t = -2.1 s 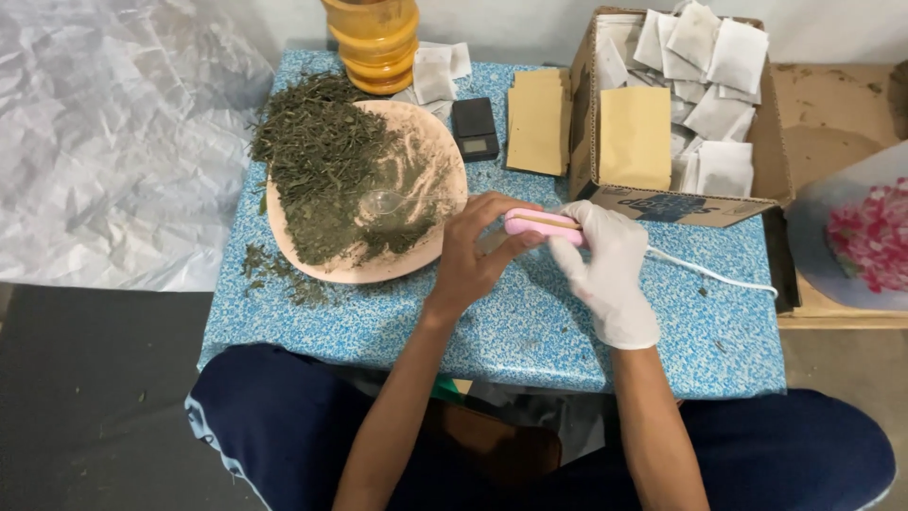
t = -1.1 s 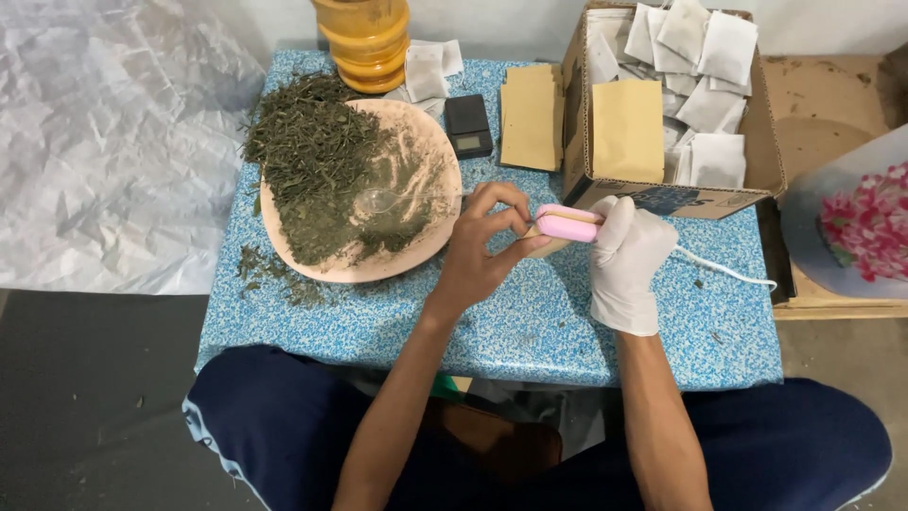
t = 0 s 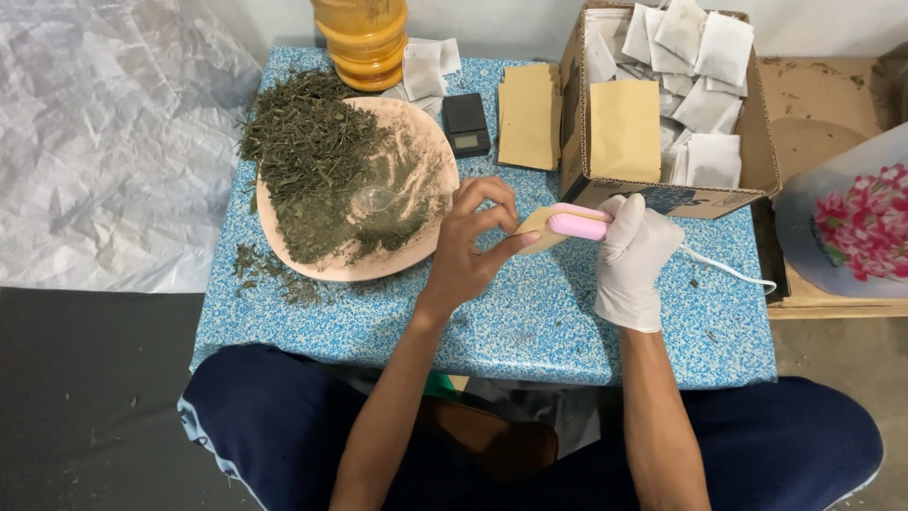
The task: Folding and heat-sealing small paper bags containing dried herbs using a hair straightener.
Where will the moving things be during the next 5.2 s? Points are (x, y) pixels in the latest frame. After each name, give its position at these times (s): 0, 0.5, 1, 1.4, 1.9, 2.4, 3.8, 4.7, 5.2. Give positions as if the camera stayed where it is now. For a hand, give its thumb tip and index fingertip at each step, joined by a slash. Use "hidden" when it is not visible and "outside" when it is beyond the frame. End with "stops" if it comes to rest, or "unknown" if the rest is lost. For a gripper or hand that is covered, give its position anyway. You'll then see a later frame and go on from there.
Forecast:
pink hair straightener: (603, 226) (662, 223) (600, 224) (592, 229) (588, 229) (587, 230) (582, 232) (587, 232) (592, 234)
small brown paper bag: (541, 231) (431, 195) (546, 233) (548, 235) (543, 244) (543, 244) (528, 238) (535, 239) (543, 233)
left hand: (540, 232)/(515, 241) (419, 198)/(403, 215) (541, 233)/(534, 227) (542, 235)/(545, 227) (540, 233)/(544, 227) (541, 237)/(543, 230) (544, 237)/(537, 242) (549, 235)/(530, 244) (548, 237)/(528, 244)
right hand: (644, 199)/(601, 226) (674, 186)/(642, 209) (607, 196)/(593, 206) (611, 219)/(592, 228) (602, 225)/(594, 231) (602, 219)/(590, 231) (618, 206)/(586, 229) (624, 203)/(591, 228) (632, 202)/(597, 233)

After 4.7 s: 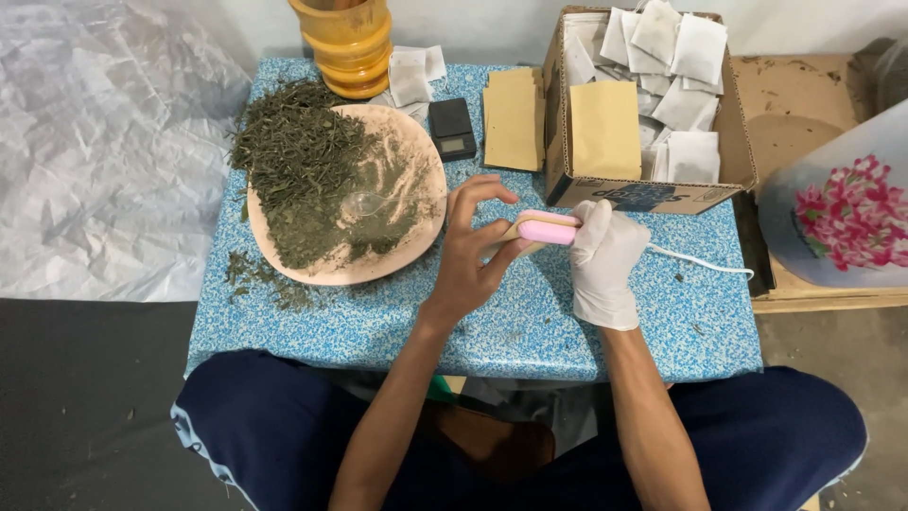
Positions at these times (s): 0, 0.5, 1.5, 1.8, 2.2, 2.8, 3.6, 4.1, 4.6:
pink hair straightener: (572, 230) (577, 232) (540, 242) (542, 236) (558, 250) stops
small brown paper bag: (518, 237) (525, 231) (436, 196) (449, 196) (449, 200) (490, 221) (602, 165) (635, 104) (615, 128)
left hand: (532, 233)/(513, 243) (530, 234)/(511, 242) (430, 186)/(438, 185) (445, 183)/(457, 185) (439, 187)/(455, 193) (472, 203)/(479, 223) (588, 195)/(589, 143) (625, 150)/(628, 97) (617, 159)/(603, 129)
right hand: (605, 200)/(575, 226) (613, 199)/(581, 231) (522, 226)/(542, 238) (514, 231)/(530, 217) (535, 237)/(542, 231) (511, 245)/(521, 235) (628, 178)/(618, 150) (667, 108)/(660, 75) (638, 126)/(634, 113)

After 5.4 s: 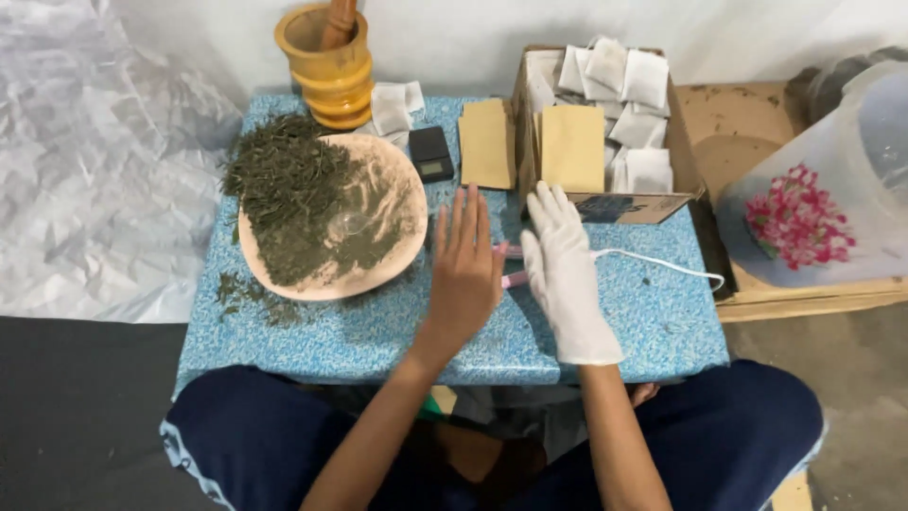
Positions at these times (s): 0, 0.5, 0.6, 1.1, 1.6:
left hand: (506, 244)/(485, 201) (496, 260)/(474, 222) stops
right hand: (524, 233)/(529, 194) (497, 267)/(517, 226) stops

